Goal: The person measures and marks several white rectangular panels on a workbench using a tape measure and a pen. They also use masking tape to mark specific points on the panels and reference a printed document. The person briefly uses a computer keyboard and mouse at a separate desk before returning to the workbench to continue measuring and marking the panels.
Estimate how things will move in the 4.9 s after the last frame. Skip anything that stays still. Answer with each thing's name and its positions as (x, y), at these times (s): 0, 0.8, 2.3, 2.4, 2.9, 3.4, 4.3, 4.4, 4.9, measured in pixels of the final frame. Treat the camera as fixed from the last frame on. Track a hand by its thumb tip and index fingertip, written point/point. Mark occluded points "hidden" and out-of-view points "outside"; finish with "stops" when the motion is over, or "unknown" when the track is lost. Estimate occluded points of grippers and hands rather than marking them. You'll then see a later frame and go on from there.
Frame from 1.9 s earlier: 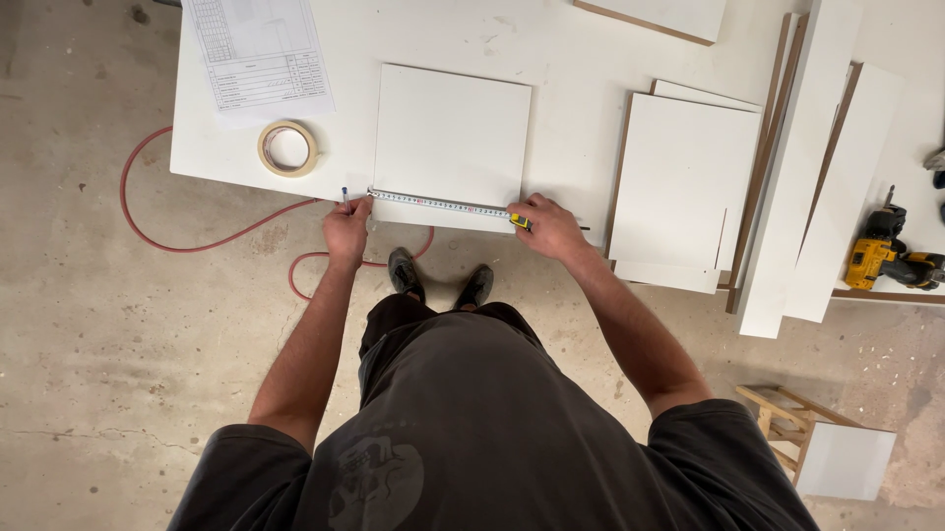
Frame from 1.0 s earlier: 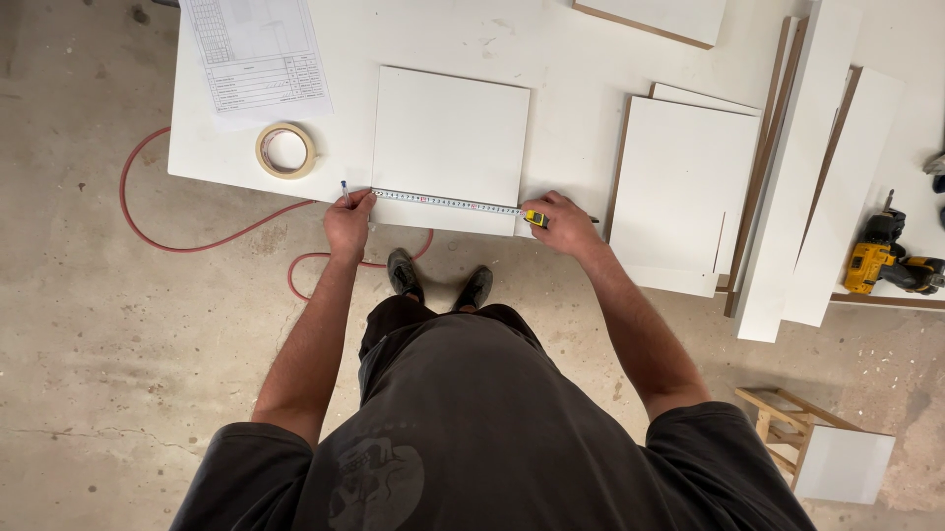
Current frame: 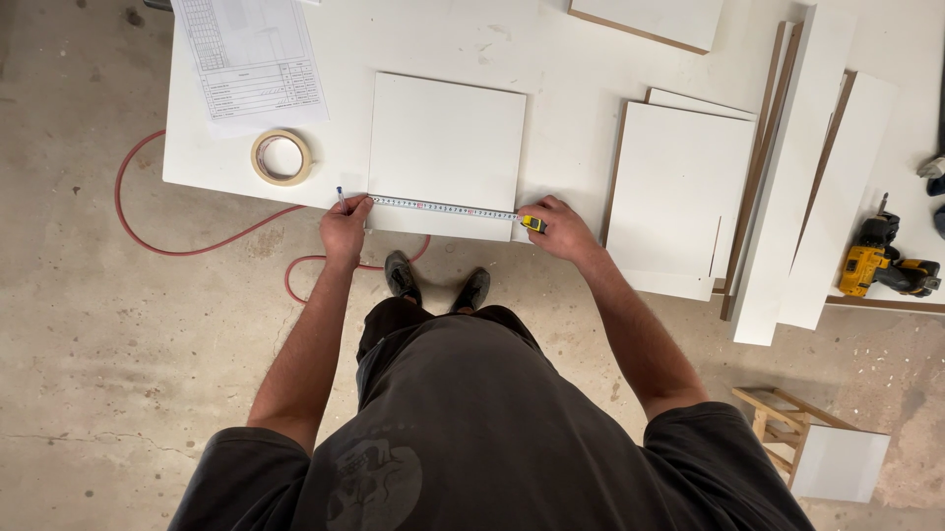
yellow and black tape measure: (533, 223) (532, 222) (429, 81) (414, 53) (387, 30) (368, 33) (342, 196) (363, 207) (479, 253)
pen with blue cap: (341, 195) (341, 197) (251, 217) (253, 201) (238, 161) (246, 151) (308, 159) (321, 161) (338, 194)
left hand: (370, 200)/(367, 198) (368, 199)/(365, 199) (270, 216)/(267, 219) (263, 201)/(258, 200) (226, 169)/(227, 140) (240, 163)/(230, 128) (330, 188)/(335, 182) (342, 187)/(345, 182) (362, 201)/(364, 201)
right hand: (528, 233)/(517, 212) (528, 233)/(518, 214) (416, 88)/(420, 70) (401, 58)/(409, 42) (383, 40)/(384, 20) (366, 44)/(361, 19) (333, 204)/(325, 176) (355, 216)/(351, 189) (469, 260)/(464, 239)

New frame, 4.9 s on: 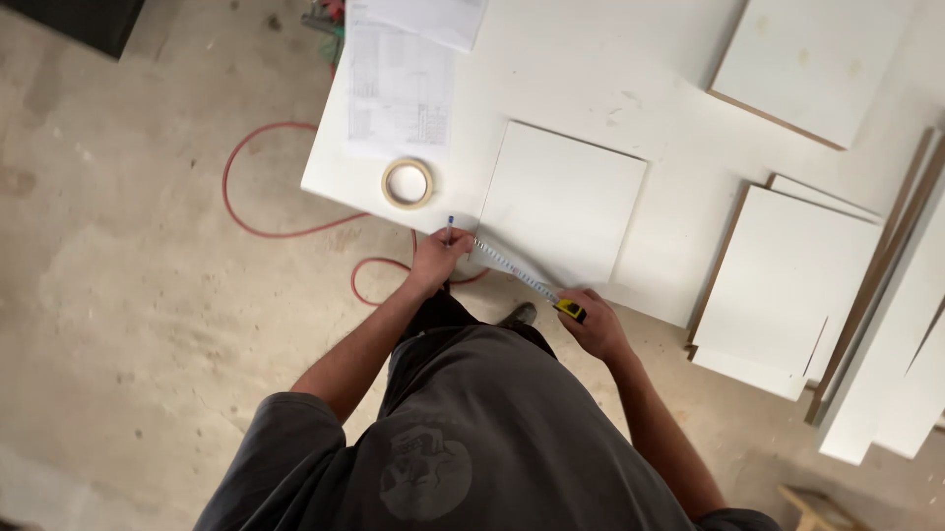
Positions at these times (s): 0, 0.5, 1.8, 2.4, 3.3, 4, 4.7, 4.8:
yellow and black tape measure: (570, 308) (571, 278) (516, 194) (524, 192) (523, 192) (522, 201) (458, 301) (413, 299)
pen with blue cap: (449, 229) (443, 245) (429, 185) (442, 169) (438, 158) (435, 221) (384, 292) (347, 293)
left hand: (471, 240)/(470, 239) (476, 256)/(472, 257) (424, 197)/(413, 182) (457, 183)/(424, 145) (452, 174)/(430, 139) (453, 236)/(446, 241) (412, 295)/(416, 301) (375, 290)/(384, 301)
right hand: (558, 314)/(557, 292) (557, 280)/(563, 262) (511, 187)/(517, 175) (520, 186)/(525, 174) (520, 186)/(524, 174) (510, 200)/(519, 183) (451, 312)/(441, 292) (404, 312)/(395, 289)

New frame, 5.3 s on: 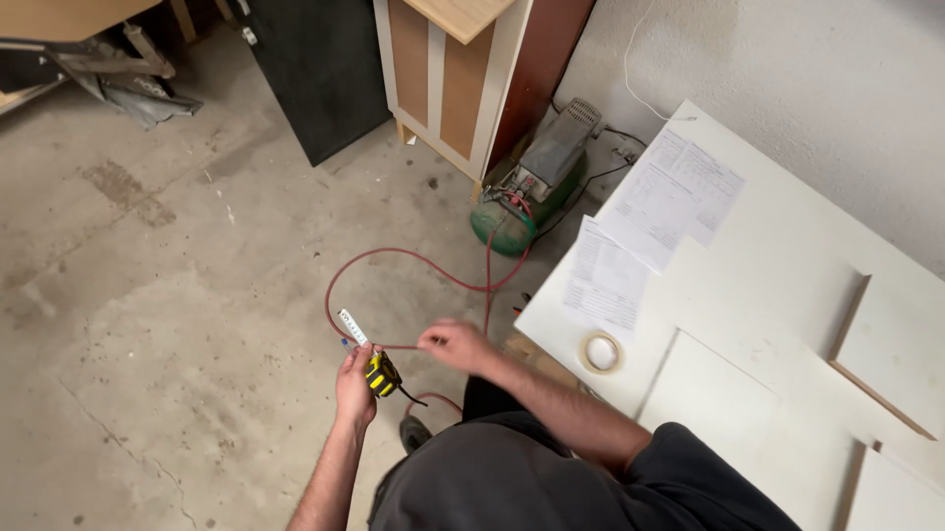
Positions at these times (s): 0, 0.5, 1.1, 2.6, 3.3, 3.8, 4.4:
yellow and black tape measure: (381, 375) (343, 214) (342, 77) (332, 14) (330, 10) (336, 28) (341, 56)
pen with blue cap: (345, 344) (315, 182) (334, 40) outside outside outside (349, 24)
left hand: (368, 345)/(378, 349) (336, 185)/(346, 193) (350, 51)/(356, 60) outside/(352, 6) outside/(351, 3) (352, 4)/(357, 18) (357, 35)/(361, 47)
right hand: (421, 342)/(420, 340) (432, 31)/(442, 4) outside outside outside outside outside

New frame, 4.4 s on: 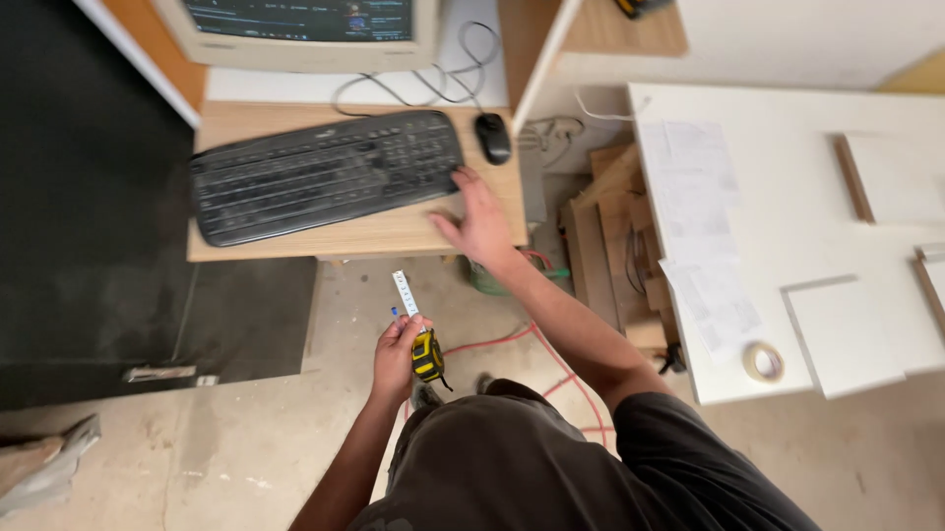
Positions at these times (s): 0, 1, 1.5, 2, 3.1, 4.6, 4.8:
yellow and black tape measure: (427, 355) (519, 395) (675, 417) outside (904, 355) (936, 331) (942, 334)
pen with blue cap: (396, 314) (490, 370) (623, 334) (803, 407) (793, 373) (790, 373) (786, 368)
left hand: (420, 320)/(428, 326) (503, 361)/(512, 366) (646, 347)/(641, 353) (819, 425)/(813, 432) (813, 374)/(796, 379) (790, 380)/(783, 368) (787, 373)/(780, 366)
right hand: (432, 217)/(452, 175) (523, 387)/(508, 349) (672, 423)/(685, 395) outside/(867, 524) (922, 366)/(906, 354) (932, 330)/outside (884, 354)/(887, 349)

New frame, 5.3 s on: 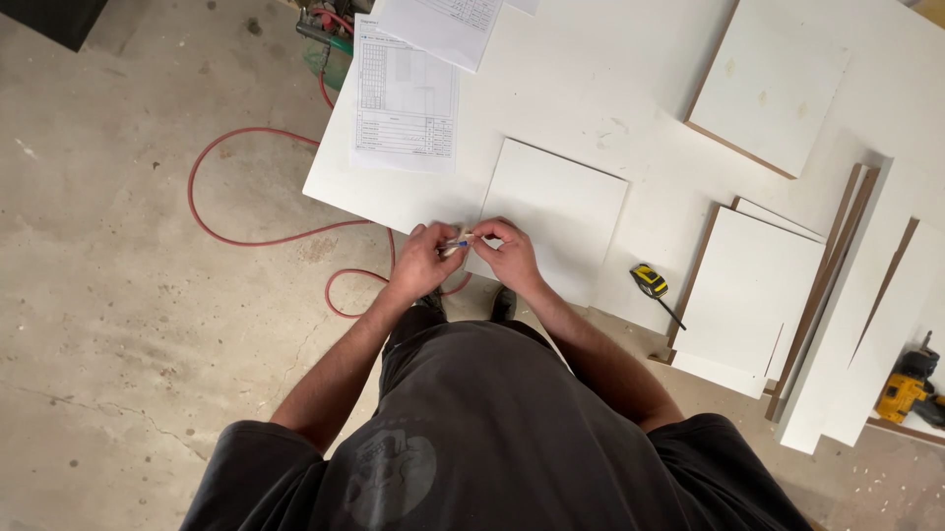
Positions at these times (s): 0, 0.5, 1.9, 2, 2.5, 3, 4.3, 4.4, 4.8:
pen with blue cap: (455, 246) (485, 246) (476, 257) (489, 257) (529, 260) (544, 258) (520, 261) (535, 262) (551, 268)
roll of masking tape: (455, 242) (485, 243) (479, 261) (489, 261) (528, 264) (538, 262) (523, 268) (535, 266) (548, 271)
left hand: (463, 253)/(455, 234) (490, 247)/(491, 240) (483, 266)/(488, 250) (494, 264)/(501, 246) (537, 263)/(533, 255) (545, 261)/(542, 257) (527, 273)/(530, 258) (540, 270)/(543, 249) (557, 275)/(553, 263)
right hand: (471, 239)/(474, 232) (496, 240)/(498, 232) (502, 223)/(511, 196) (510, 241)/(504, 234) (542, 261)/(547, 256) (553, 260)/(559, 255) (550, 238)/(564, 208) (552, 257)/(549, 244) (566, 265)/(569, 259)

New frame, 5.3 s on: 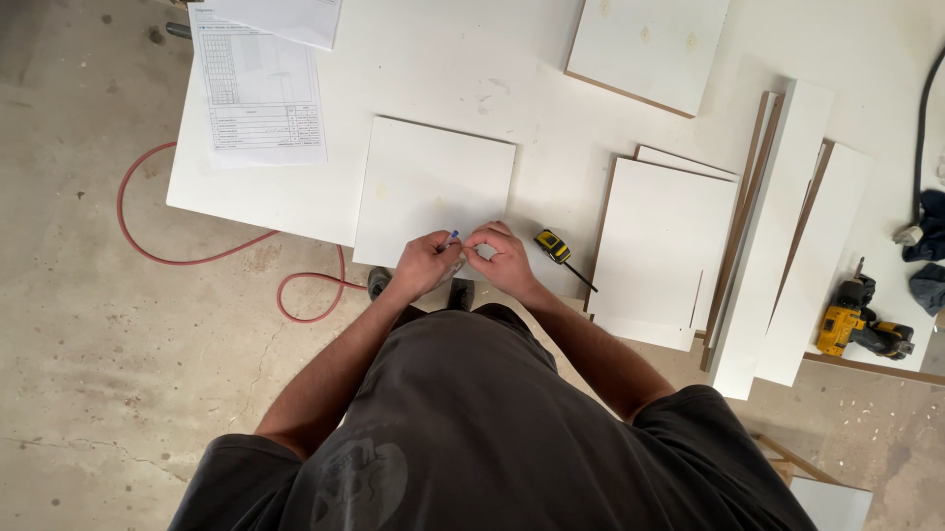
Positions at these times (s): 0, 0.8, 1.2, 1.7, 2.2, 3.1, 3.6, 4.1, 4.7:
pen with blue cap: (449, 239) (393, 249) (391, 250) (340, 229) (323, 220) (325, 205) (298, 165) stops
roll of masking tape: (450, 248) (402, 264) (399, 265) (314, 223) (294, 206) (286, 208) stops
left hand: (455, 248)/(457, 252) (409, 255)/(410, 258) (403, 256)/(405, 258) (334, 233)/(333, 218) (318, 221)/(322, 202) (250, 175)/(258, 163) (249, 176)/(258, 163) (247, 175)/(256, 160) (248, 164)/(236, 143)
right hand: (465, 246)/(466, 246) (485, 193)/(492, 173) (477, 196)/(498, 170) (490, 196)/(517, 173) (361, 253)/(362, 245) (319, 201)/(312, 194) (293, 172)/(284, 154) stops

